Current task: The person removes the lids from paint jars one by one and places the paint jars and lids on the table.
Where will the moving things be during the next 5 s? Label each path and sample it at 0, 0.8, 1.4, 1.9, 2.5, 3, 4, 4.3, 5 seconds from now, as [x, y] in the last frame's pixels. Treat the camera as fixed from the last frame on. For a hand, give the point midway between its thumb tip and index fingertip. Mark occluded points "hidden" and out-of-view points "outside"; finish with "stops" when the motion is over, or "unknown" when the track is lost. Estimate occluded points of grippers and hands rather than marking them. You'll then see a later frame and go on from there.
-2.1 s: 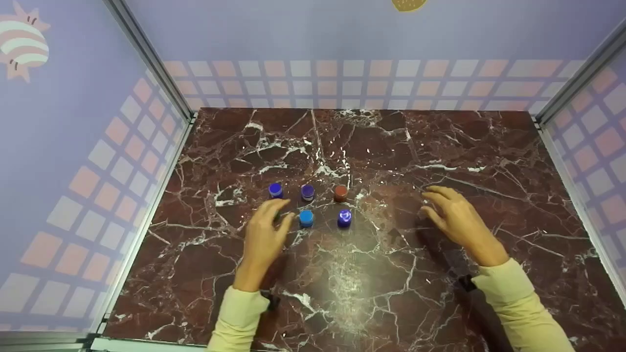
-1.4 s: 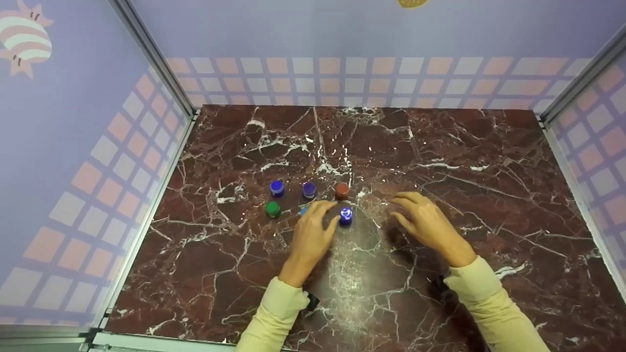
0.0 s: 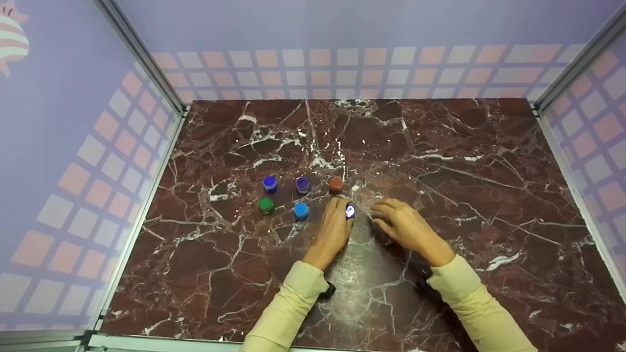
dark blue paint jar: [349, 213] [377, 226] [388, 229] [387, 230] [384, 232] [386, 235] [388, 233] [385, 233] [380, 231]
dark blue jar lid: [349, 209] [379, 221] [391, 227] [390, 227] [388, 230] [390, 233] [390, 230] [387, 230] hidden
left hand: [347, 205] [374, 216] [383, 222] [382, 227] [383, 229] [386, 231] [385, 231] [383, 231] [380, 228]
right hand: [368, 211] [376, 216] [381, 222] [380, 223] [380, 226] [380, 231] [393, 210] [395, 215] [385, 223]

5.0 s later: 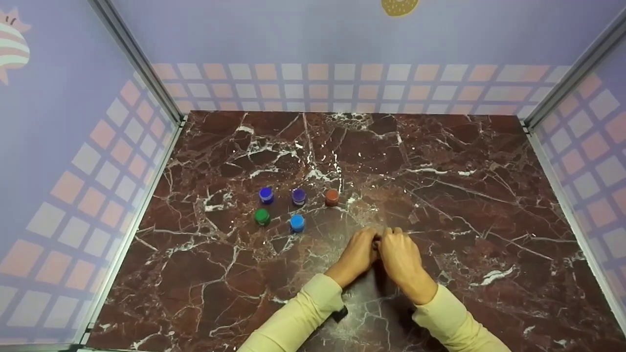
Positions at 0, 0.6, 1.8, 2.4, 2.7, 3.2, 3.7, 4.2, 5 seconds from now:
right hand: [380, 236] [378, 241] [380, 231] [391, 223] [383, 235] [381, 239] [379, 244] [378, 235] [380, 233]

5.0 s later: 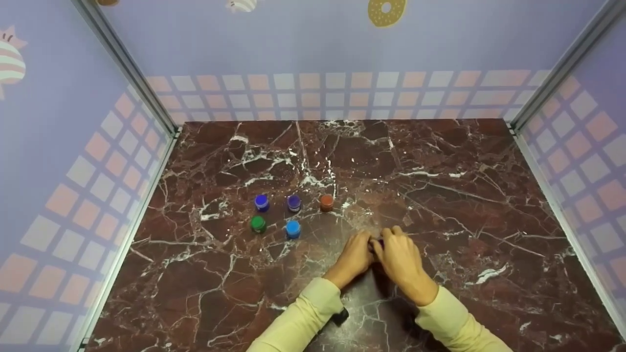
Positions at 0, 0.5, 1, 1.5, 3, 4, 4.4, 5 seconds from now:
right hand: [375, 236] [375, 242] [374, 245] [377, 249] [374, 237] [373, 243] [373, 243] [391, 225]

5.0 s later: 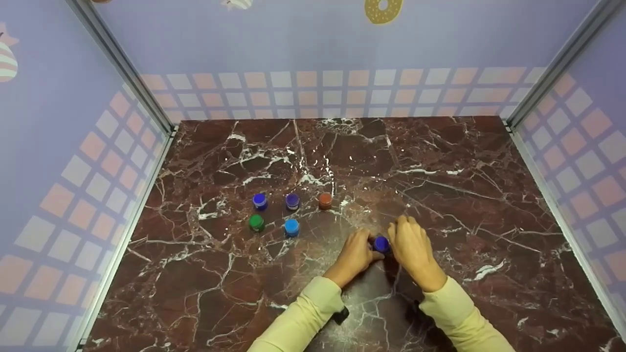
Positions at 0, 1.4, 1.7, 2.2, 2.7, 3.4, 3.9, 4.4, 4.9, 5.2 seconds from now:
right hand: [390, 222] [376, 240] [374, 240] [376, 243] [381, 224] [373, 234] [374, 236] [374, 241] [371, 245] [379, 241]

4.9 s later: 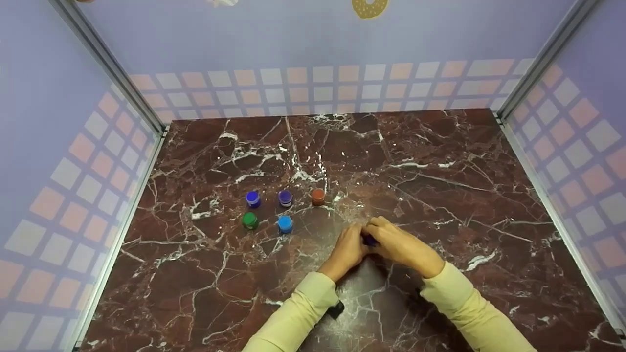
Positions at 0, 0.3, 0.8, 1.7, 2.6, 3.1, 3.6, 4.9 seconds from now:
dark blue paint jar: [368, 241] [371, 239] [373, 239] [380, 234] [393, 205] [396, 193] [395, 186] [395, 187]
dark blue jar lid: [370, 240] [374, 237] [390, 233] [408, 234] [420, 229] [422, 225] [415, 220] [401, 207]
left hand: [367, 238] [369, 238] [369, 238] [375, 232] [389, 201] [391, 190] [392, 182] [377, 186]
right hand: [364, 239] [372, 235] [386, 227] [402, 227] [413, 225] [415, 222] [409, 218] [394, 202]

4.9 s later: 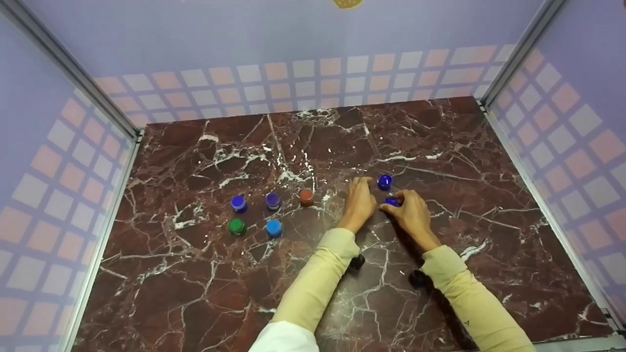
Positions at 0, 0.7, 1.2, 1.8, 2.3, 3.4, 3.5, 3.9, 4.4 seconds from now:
orange paint jar: [306, 198] [306, 198] [307, 196] [309, 193] [315, 202] [347, 244] [349, 249] [351, 254] [350, 255]
left hand: [366, 183] [333, 185] [307, 187] [307, 189] [314, 199] [348, 240] [348, 246] [348, 252] [348, 254]
right hand: [384, 198] [384, 197] [383, 197] [382, 196] [382, 196] [357, 219] [352, 225] [345, 243] [346, 251]

